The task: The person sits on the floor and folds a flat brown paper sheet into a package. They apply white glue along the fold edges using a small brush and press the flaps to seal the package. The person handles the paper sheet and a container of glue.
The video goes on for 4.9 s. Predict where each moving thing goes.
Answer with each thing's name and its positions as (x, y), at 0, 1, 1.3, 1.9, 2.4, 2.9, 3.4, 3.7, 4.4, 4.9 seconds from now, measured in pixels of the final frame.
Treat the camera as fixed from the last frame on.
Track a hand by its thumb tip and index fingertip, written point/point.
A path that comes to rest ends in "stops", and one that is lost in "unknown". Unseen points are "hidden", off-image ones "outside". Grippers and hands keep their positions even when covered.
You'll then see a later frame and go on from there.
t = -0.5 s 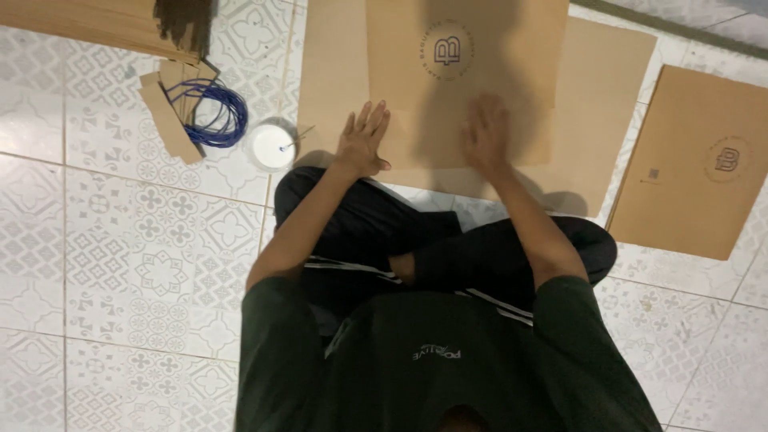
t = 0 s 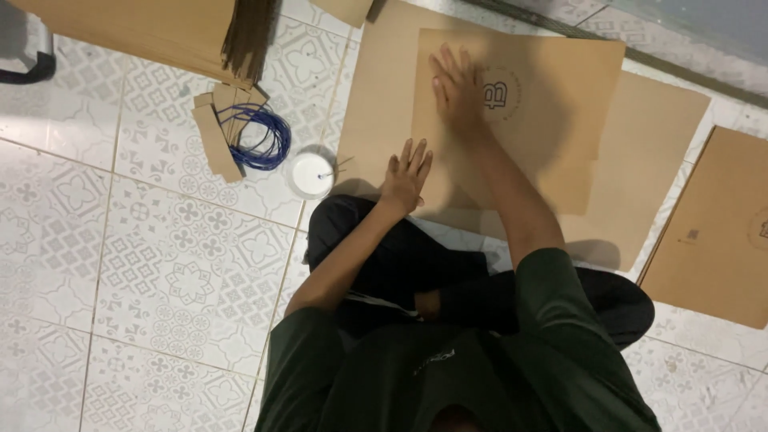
brown paper bag with printed logo: (512, 122) (513, 131) (499, 119) (501, 115) (499, 115) (503, 117) (501, 122) (506, 125) (508, 126) (495, 126)
left hand: (422, 200)/(427, 151) (404, 196)/(418, 153) (432, 194)/(446, 177) (428, 192)/(432, 154) (418, 191)/(416, 136) (416, 195)/(410, 130) (415, 198)/(412, 133) (417, 186)/(411, 134) (438, 159)/(448, 136) (414, 152)/(423, 130)
right hand: (435, 80)/(432, 57) (523, 91)/(546, 59) (437, 86)/(447, 55) (432, 53)/(441, 27) (412, 59)/(406, 26) (415, 109)/(415, 81) (492, 150)/(493, 124) (560, 150)/(560, 128) (560, 152)/(559, 125) (508, 161)/(510, 135)

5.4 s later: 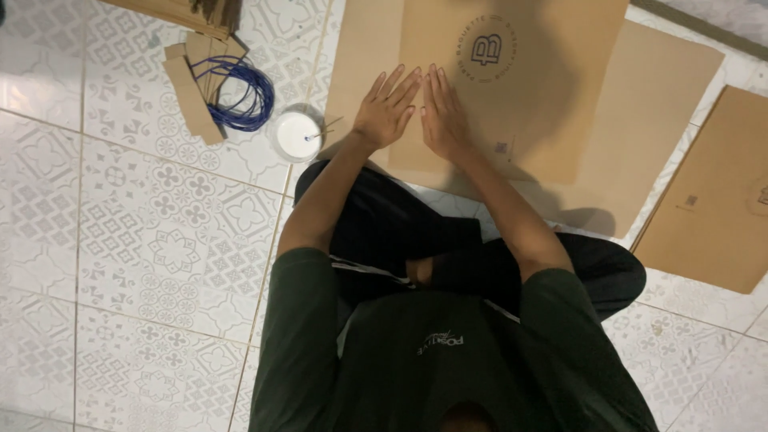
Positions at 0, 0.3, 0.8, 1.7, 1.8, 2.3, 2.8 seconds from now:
brown paper bag with printed logo: (502, 82) (507, 81) (509, 83) (515, 78) (517, 77) (509, 77) (499, 77)
left hand: (414, 107)/(419, 76) (418, 108)/(425, 75) (423, 109)/(430, 78) (410, 99)/(419, 74) (409, 99)/(418, 73) (402, 97)/(414, 70) (389, 101)/(405, 74)
right hand: (422, 109)/(426, 75) (544, 124)/(547, 91) (598, 127)/(612, 96) (532, 126)/(542, 95) (533, 123)/(543, 93) (417, 106)/(423, 70) (558, 123)/(575, 91)

